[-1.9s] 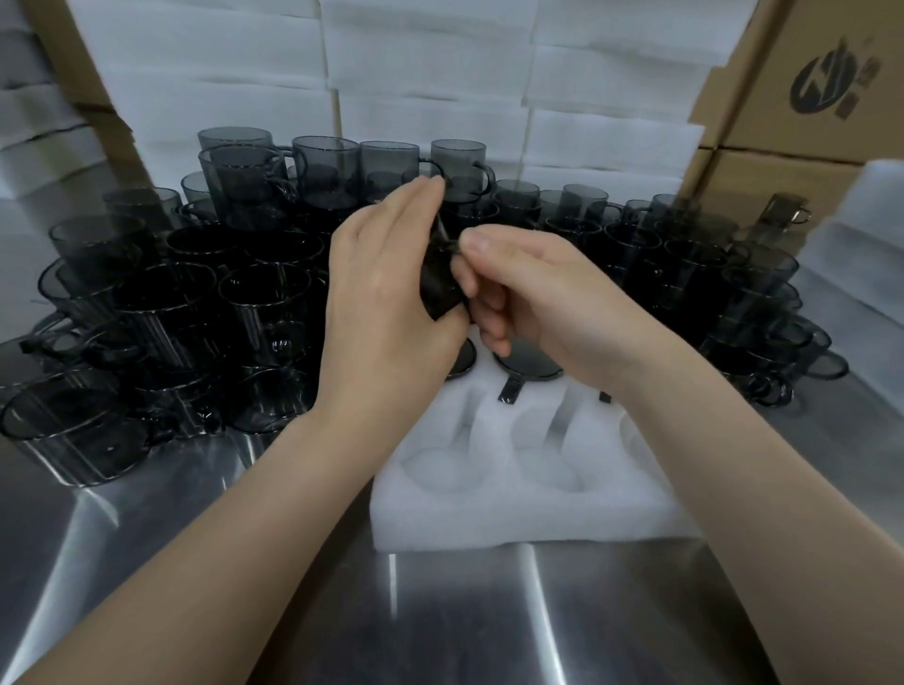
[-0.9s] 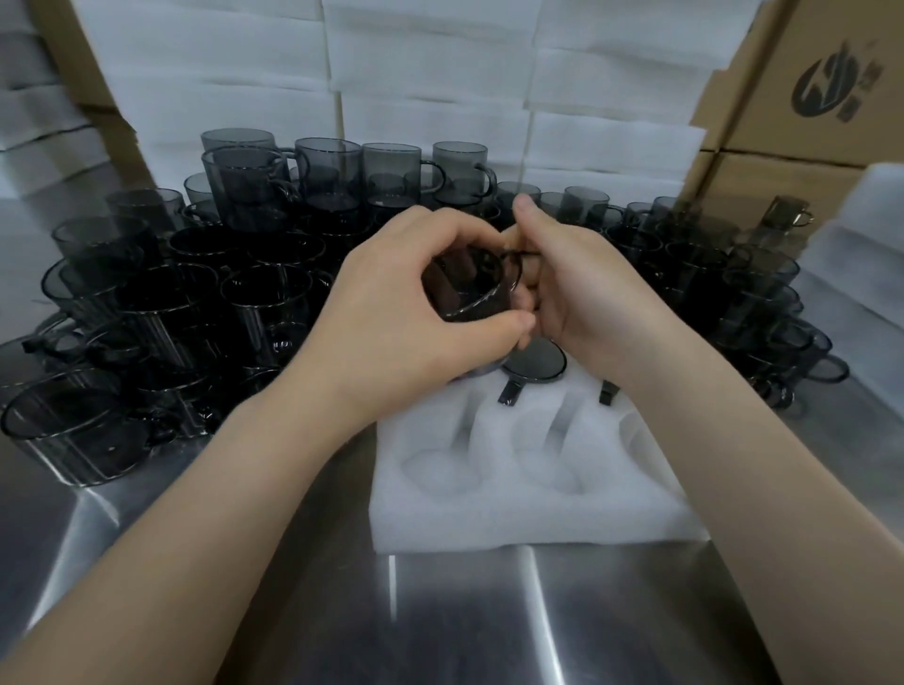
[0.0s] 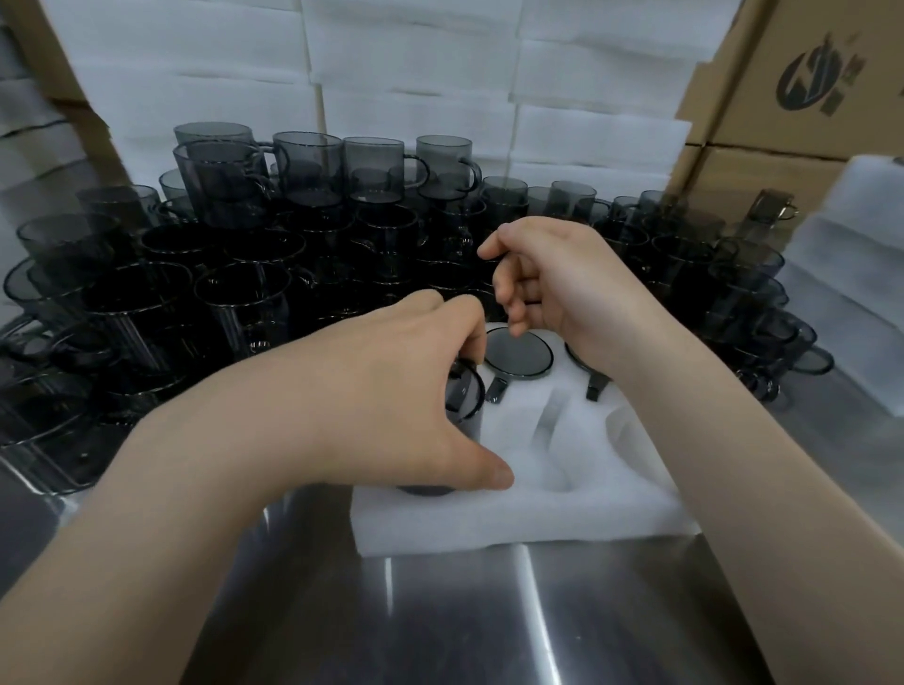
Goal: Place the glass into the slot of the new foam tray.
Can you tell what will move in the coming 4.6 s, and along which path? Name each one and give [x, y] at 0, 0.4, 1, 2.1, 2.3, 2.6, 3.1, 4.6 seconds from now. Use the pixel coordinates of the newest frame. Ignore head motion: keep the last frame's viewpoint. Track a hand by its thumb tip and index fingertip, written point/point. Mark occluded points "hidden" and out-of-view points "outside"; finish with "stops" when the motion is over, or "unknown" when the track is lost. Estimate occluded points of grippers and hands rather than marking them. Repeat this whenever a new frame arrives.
smoky gray glass mug: [452, 417] [451, 417] [450, 424] [433, 421] [433, 422] [435, 422] [444, 438] [420, 453]
left hand: [530, 497]/[495, 363] [524, 471]/[484, 379] [528, 477]/[501, 376] [508, 444]/[433, 398] [504, 435]/[449, 374] [503, 453]/[456, 380] [505, 439]/[476, 381] [502, 345]/[474, 336]
right hand: [495, 233]/[475, 255] [493, 236]/[474, 258] [486, 239]/[470, 264] [481, 248]/[465, 272] [481, 250]/[465, 274] [478, 249]/[462, 276] [475, 252]/[459, 280] [440, 328]/[447, 281]

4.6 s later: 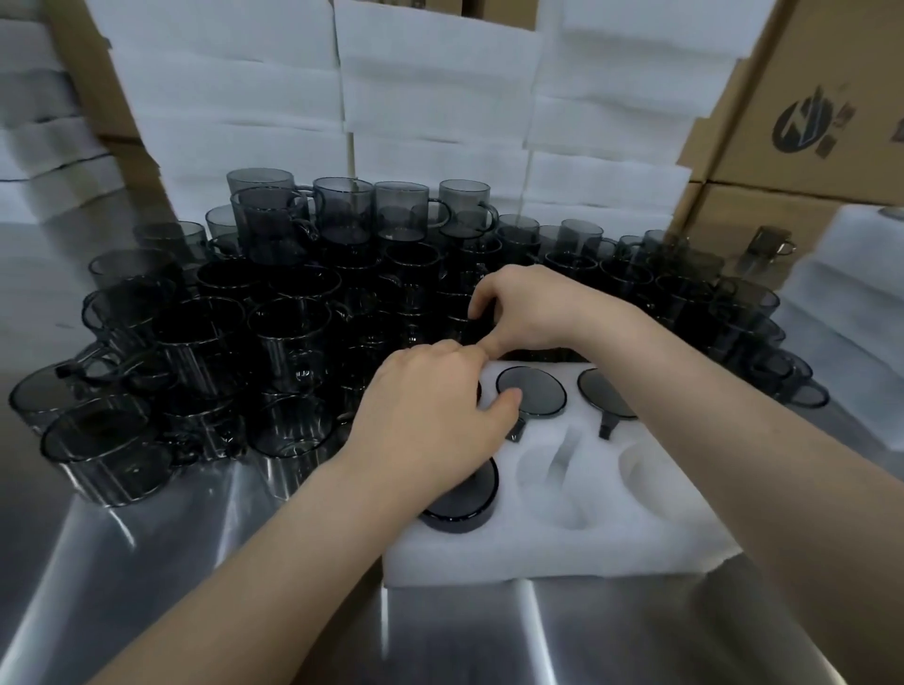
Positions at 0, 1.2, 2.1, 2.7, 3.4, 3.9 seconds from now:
smoky gray glass mug: [506, 325] [492, 322] [477, 306] [474, 298] [456, 296] [475, 303]
left hand: [520, 377]/[493, 367] [524, 362]/[506, 271] [514, 341]/[476, 284] [523, 328]/[462, 267] [486, 288]/[447, 258] [495, 303]/[466, 268]
right hand: [460, 358]/[465, 314] [473, 322]/[486, 284] [489, 314]/[484, 269] [517, 235]/[514, 272] [506, 278]/[498, 310] [523, 250]/[535, 310]

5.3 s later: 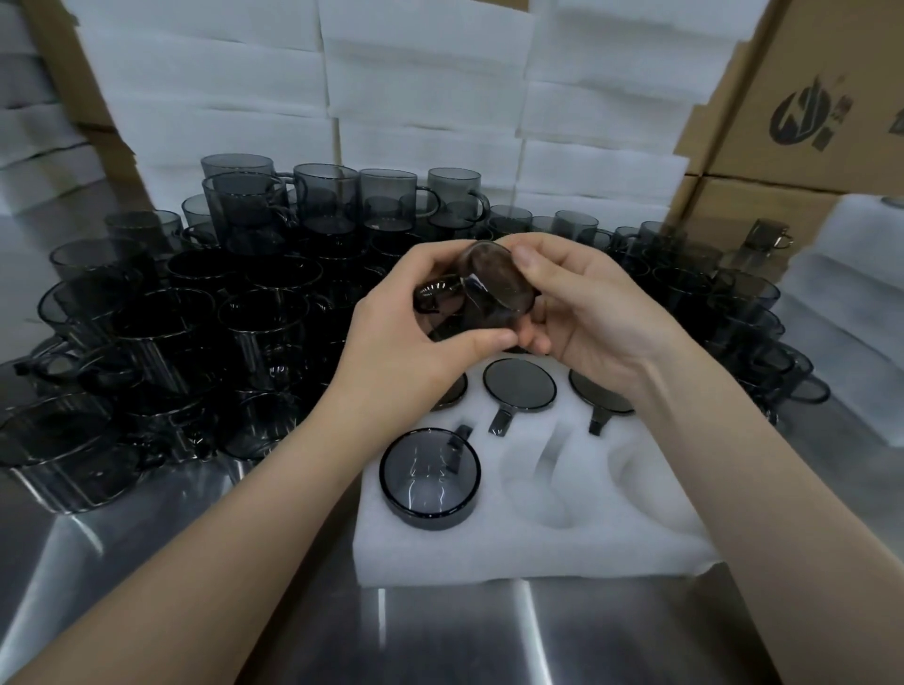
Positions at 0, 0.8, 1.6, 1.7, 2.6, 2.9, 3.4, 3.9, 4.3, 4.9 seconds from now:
smoky gray glass mug: [477, 290] [475, 303] [499, 296] [502, 294] [516, 316] [497, 307] [496, 304] [493, 295] [581, 436] [574, 461]
left hand: [513, 334]/[488, 249] [525, 353]/[452, 206] [514, 335]/[506, 240] [517, 337]/[503, 224] [535, 361]/[549, 257] [548, 357]/[494, 197] [534, 345]/[496, 214] [540, 336]/[499, 205] [653, 474]/[601, 364] [613, 484]/[584, 405]
right hand: [508, 253]/[486, 257] [460, 303]/[482, 265] [516, 226]/[474, 221] [509, 223]/[464, 233] [492, 253]/[457, 289] [494, 253]/[465, 263] [489, 244]/[499, 266] [520, 253]/[507, 254] [576, 233]/[545, 236] [549, 239]/[530, 246]

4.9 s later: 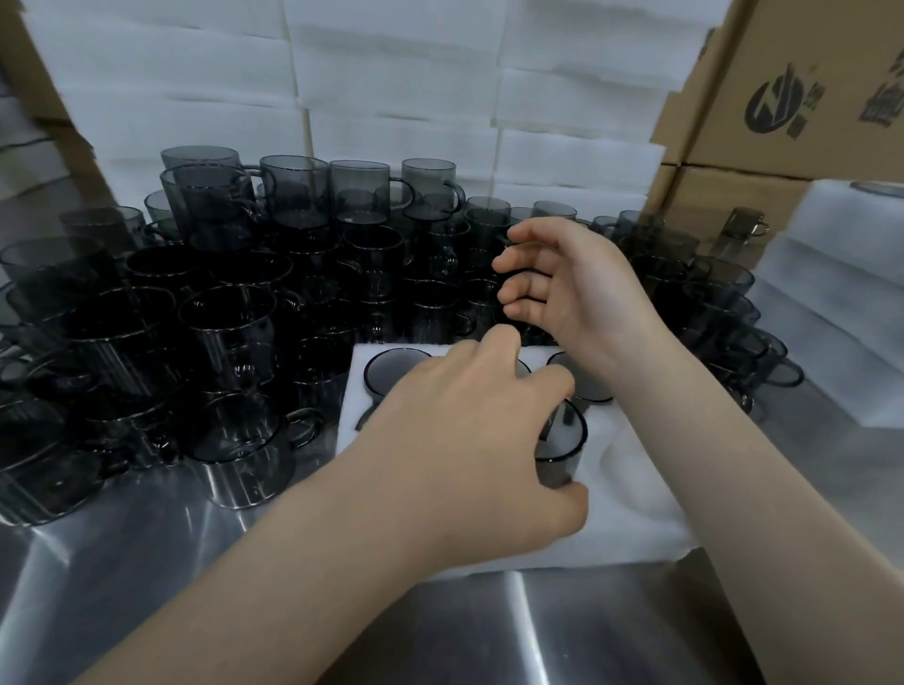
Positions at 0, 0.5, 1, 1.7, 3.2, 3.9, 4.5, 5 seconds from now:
smoky gray glass mug: [551, 452] [561, 472] [555, 472] [524, 471] stops
smoky gray glass mug: hidden [522, 316] [521, 310] [485, 265] [457, 299] [406, 266] [439, 278] [452, 278]
left hand: [589, 474]/[560, 395] [601, 476]/[576, 374] [595, 467]/[569, 364] [504, 327]/[451, 255] [488, 349]/[469, 265] [464, 277]/[414, 232] [475, 317]/[455, 253] [495, 320]/[453, 209]
right hand: [523, 228]/[504, 236] [549, 228]/[534, 226] [508, 286]/[504, 279] [479, 227]/[483, 221] [433, 285]/[473, 270] [440, 281]/[429, 220] [435, 259]/[428, 209] [496, 216]/[448, 223]

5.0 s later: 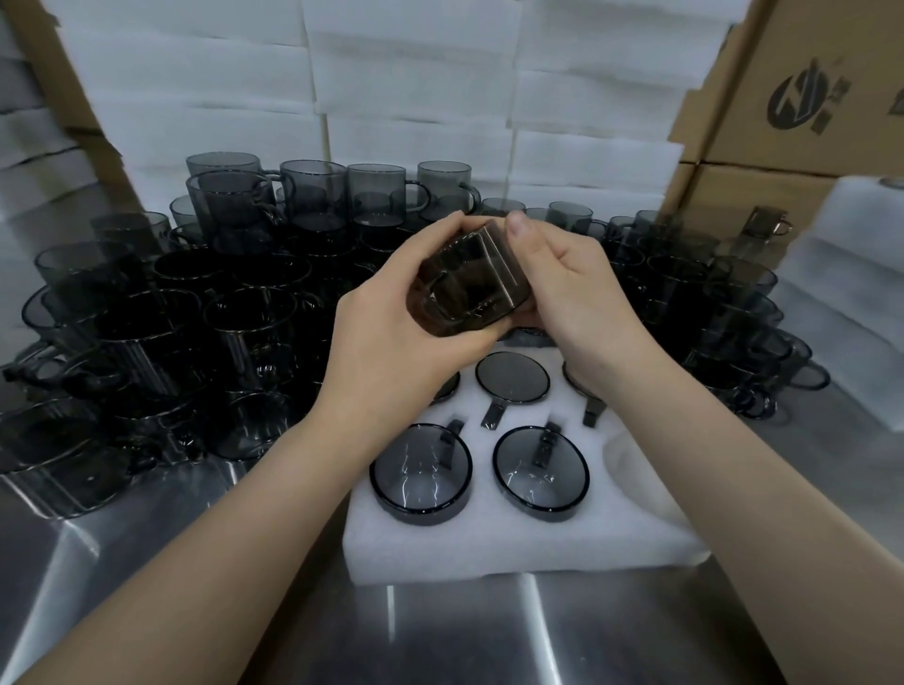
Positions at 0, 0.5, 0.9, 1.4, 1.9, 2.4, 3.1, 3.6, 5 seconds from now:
smoky gray glass mug: [469, 280] [462, 266] [493, 275] [485, 288] [504, 306] [464, 292] [454, 277] [470, 292] [448, 283]
left hand: [512, 321]/[469, 211] [485, 308]/[410, 186] [490, 315]/[480, 213] [538, 350]/[486, 187] [521, 361]/[527, 247] [419, 340]/[478, 232] [508, 310]/[456, 239] [513, 337]/[490, 247] [494, 286]/[448, 207]
right hand: [513, 218]/[465, 226] [494, 206]/[440, 259] [501, 216]/[463, 263] [499, 240]/[449, 252] [499, 268]/[480, 233] [490, 238]/[483, 289] [497, 244]/[486, 265] [505, 203]/[519, 291] [475, 243]/[440, 217]

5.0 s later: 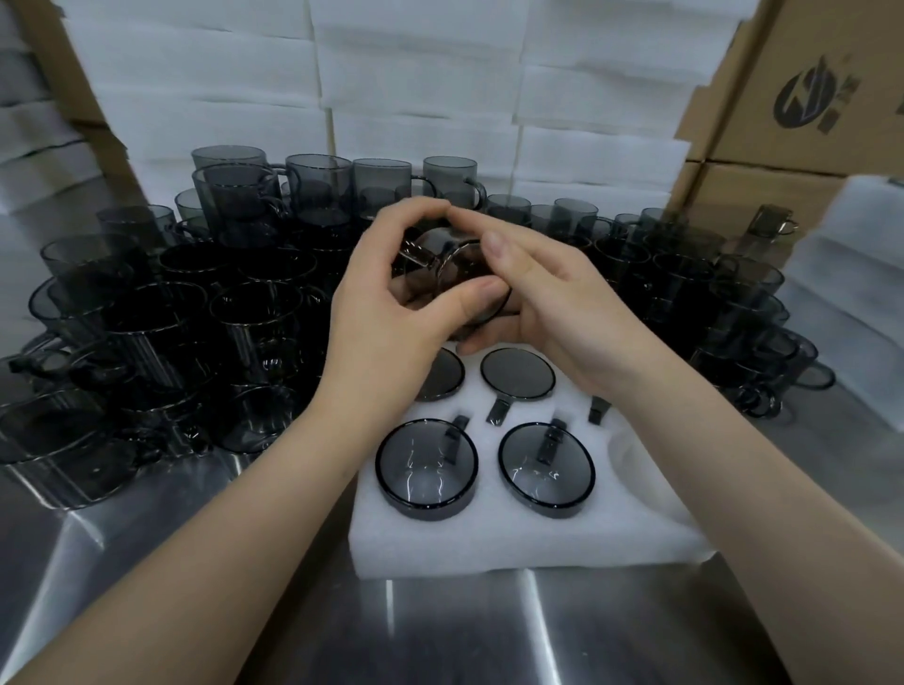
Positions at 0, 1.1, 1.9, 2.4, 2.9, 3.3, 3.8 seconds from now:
smoky gray glass mug: [455, 278] [475, 278] [496, 275] [516, 301] [707, 440] [684, 441] [696, 461]
left hand: [502, 281]/[456, 201] [507, 337]/[456, 260] [501, 264]/[483, 214] [589, 326]/[526, 248] [750, 478]/[699, 391] [721, 488]/[686, 405] [759, 478]/[697, 385]
right hand: [483, 238]/[447, 212] [482, 300]/[460, 254] [523, 266]/[500, 232] [531, 247]/[497, 260] [648, 229]/[621, 231] [611, 239]/[585, 245] [593, 251]/[567, 257]

